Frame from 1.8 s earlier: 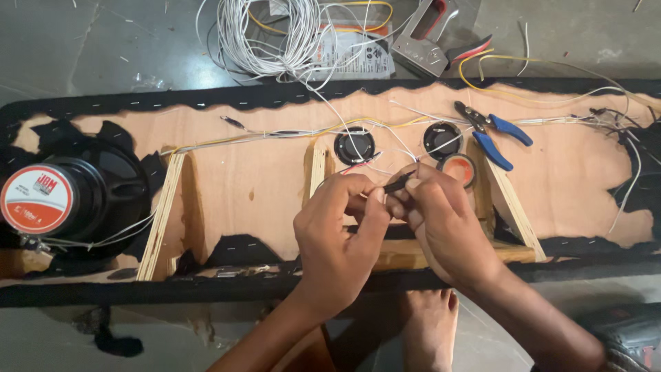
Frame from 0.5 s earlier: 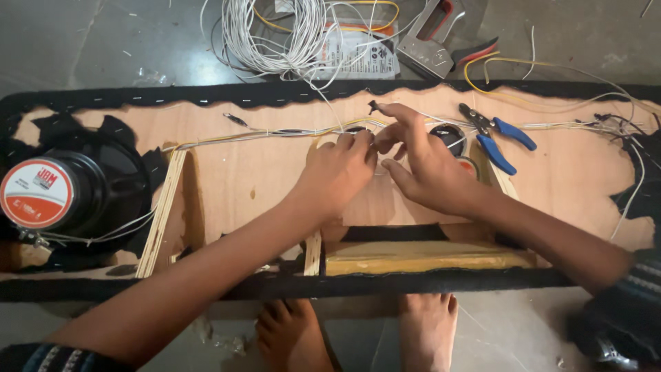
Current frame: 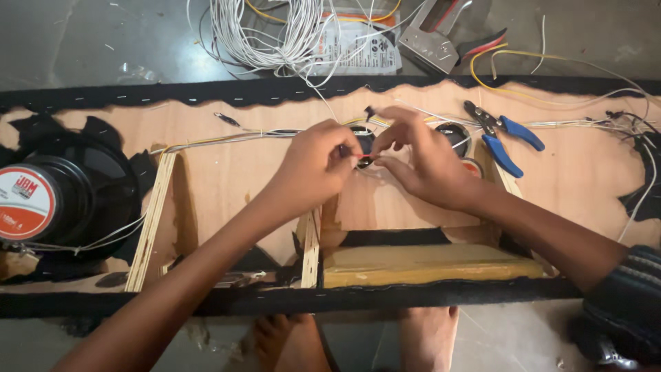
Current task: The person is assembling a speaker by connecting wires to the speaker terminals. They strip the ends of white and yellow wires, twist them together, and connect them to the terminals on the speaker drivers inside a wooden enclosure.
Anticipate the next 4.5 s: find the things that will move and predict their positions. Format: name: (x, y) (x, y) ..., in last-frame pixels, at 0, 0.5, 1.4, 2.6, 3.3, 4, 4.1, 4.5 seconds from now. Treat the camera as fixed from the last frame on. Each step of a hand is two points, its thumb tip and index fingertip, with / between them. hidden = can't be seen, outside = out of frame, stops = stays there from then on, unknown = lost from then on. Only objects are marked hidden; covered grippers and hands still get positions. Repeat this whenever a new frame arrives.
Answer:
strip of black tape: (370, 113) (367, 115) (376, 134) (365, 181) (382, 149) (353, 157) (358, 160) (361, 175)
red and black wire lead: (364, 158) (333, 200) (326, 220) hidden hidden hidden hidden hidden
left hand: (352, 163)/(354, 155) (362, 159)/(361, 156) (367, 159)/(373, 164) (363, 164)/(362, 178) (369, 172)/(380, 171) (350, 167)/(349, 188) (352, 169)/(342, 173) (351, 171)/(341, 180)
right hand: (380, 162)/(384, 112) (388, 160)/(384, 112) (380, 157)/(386, 134) (381, 166)/(371, 152) (392, 152)/(395, 148) (370, 179)/(366, 168) (374, 176)/(373, 168) (374, 185)/(372, 153)

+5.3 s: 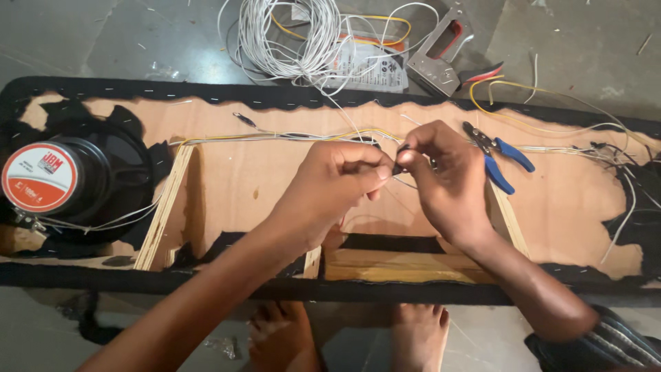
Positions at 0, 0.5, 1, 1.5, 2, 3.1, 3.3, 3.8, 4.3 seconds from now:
strip of black tape: (400, 163) (380, 167) (376, 173) (383, 179) (397, 176) (379, 173) (369, 179) (381, 181) (394, 170)
left hand: (387, 176)/(389, 183) (366, 172)/(360, 185) (373, 173)/(368, 174) (370, 174)/(375, 189) (386, 175)/(392, 186) (374, 172)/(363, 175) (368, 173)/(361, 179) (369, 171)/(364, 188) (387, 170)/(391, 179)
right hand: (403, 155)/(409, 153) (384, 180)/(381, 147) (386, 177)/(382, 171) (391, 181)/(385, 159) (407, 161)/(410, 160) (386, 176)/(389, 172) (378, 181)/(377, 171) (383, 193)/(386, 166) (400, 159)/(398, 155)

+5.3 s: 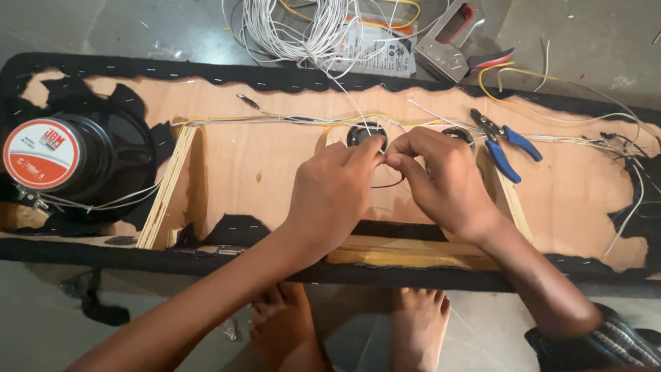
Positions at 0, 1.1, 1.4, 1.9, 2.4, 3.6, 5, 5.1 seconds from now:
coil of white wire: (295, 25) (295, 25) (295, 25) (295, 25) (295, 25) (295, 25) outside outside
strip of black tape: (382, 156) (393, 165) (377, 165) (397, 172) (407, 171) hidden hidden (397, 155)
red and black wire lead: hidden hidden (330, 225) hidden hidden hidden hidden (372, 171)
left hand: (373, 168)/(378, 146) (389, 168)/(383, 170) (376, 157)/(378, 173) (393, 194)/(380, 164) (397, 176)/(394, 161) (399, 94)/(391, 100) (354, 200)/(356, 182) (350, 202)/(360, 183)
right hand: (396, 160)/(395, 155) (395, 163)/(384, 145) (390, 164)/(389, 153) (395, 185)/(397, 166) (411, 179)/(418, 165) (417, 291)/(427, 277) (428, 4)/outside (491, 148)/(465, 109)

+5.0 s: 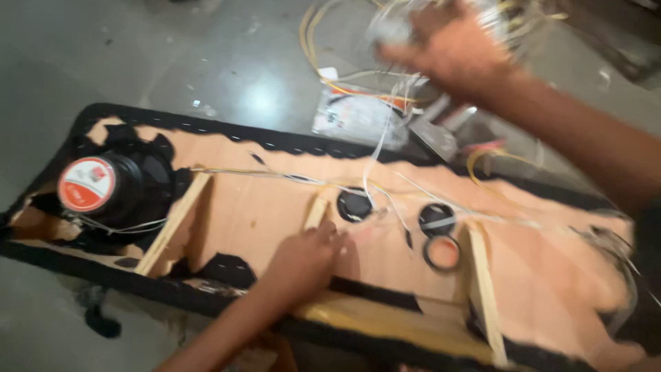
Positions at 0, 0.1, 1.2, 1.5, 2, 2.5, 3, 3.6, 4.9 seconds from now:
coil of white wire: (434, 31) (513, 43) (644, 171) stops
silver and red staple gun: (434, 128) (434, 128) (434, 128) (460, 116) (461, 110) (543, 89) (429, 224) (404, 212) outside
strip of black tape: hidden (379, 220) (412, 218) (410, 214) (401, 220) (399, 218) (393, 218) (384, 214) hidden
red and black wire lead: hidden (355, 232) hidden hidden hidden hidden (378, 221) (317, 267) (328, 265)
left hand: (335, 257)/(340, 240) (330, 258)/(342, 242) (397, 223)/(410, 209) (397, 218)/(399, 210) (389, 224)/(392, 221) (382, 222)/(385, 223) (368, 223)/(377, 221) (363, 218)/(371, 219) (403, 220)/(409, 217)
right hand: (412, 98)/(376, 83) (456, 227)/(432, 190) (585, 200)/(575, 161) (495, 161)/(462, 118) (481, 145)/(474, 100) (546, 130)/(541, 109) (475, 235)/(455, 219) (439, 222)/(442, 211) outside

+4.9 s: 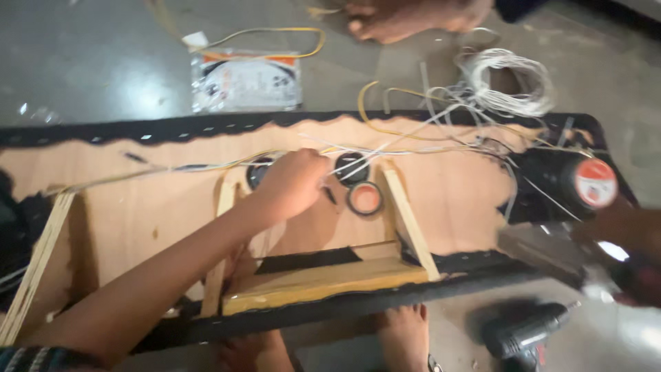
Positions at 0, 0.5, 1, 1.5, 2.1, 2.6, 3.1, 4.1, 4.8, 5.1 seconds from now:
strip of black tape: hidden hidden (327, 190) hidden hidden (331, 185) hidden hidden (340, 178) (337, 177)
red and black wire lead: (253, 246) (271, 219) (276, 219) (278, 216) (281, 211) (271, 222) (263, 226) hidden (291, 220) hidden
left hand: (318, 180)/(322, 176) (370, 169)/(370, 159) (383, 160)/(384, 157) (428, 145)/(433, 143) (374, 158)/(368, 157) (331, 161)/(331, 158) (339, 167)/(336, 164) (348, 155)/(349, 148) (376, 135)/(386, 132) (398, 139)/(403, 135)
right hand: (384, 325)/(387, 313) (418, 304)/(423, 291) (415, 314)/(421, 292) (414, 315)/(416, 295) (403, 320)/(405, 303) (408, 315)/(416, 292) (410, 319)/(414, 308) (404, 317)/(405, 296) (405, 319)/(408, 297) (405, 325)/(408, 298)

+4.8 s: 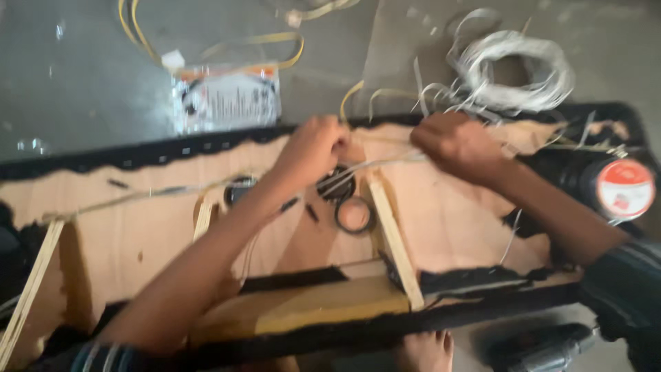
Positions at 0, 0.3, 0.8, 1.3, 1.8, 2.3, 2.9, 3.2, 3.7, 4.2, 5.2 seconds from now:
coil of white wire: (514, 72) (514, 72) (514, 72) (462, 72) (445, 64) (371, 114) (362, 117) (363, 117) (362, 115) (363, 125) (365, 120)
red and black wire lead: (251, 248) hidden hidden hidden (228, 239) stops
left hand: (334, 150)/(344, 146) (359, 151)/(365, 146) (372, 151)/(374, 146) (364, 151)/(363, 150) (330, 152)/(327, 151) (374, 129)/(366, 120) (369, 174)/(369, 170) (365, 179)/(370, 171) (360, 172)/(356, 172) (357, 163)/(369, 179) (345, 172)/(348, 178)
right hand: (397, 335)/(400, 310) (396, 342)/(399, 312) (400, 345)/(399, 316) (393, 343)/(393, 320) (392, 343)/(397, 317) (390, 153)/(390, 132) (386, 168)/(393, 137) (421, 168)/(413, 168) (372, 182)/(360, 159) (359, 167)/(355, 150) (378, 169)/(371, 157)

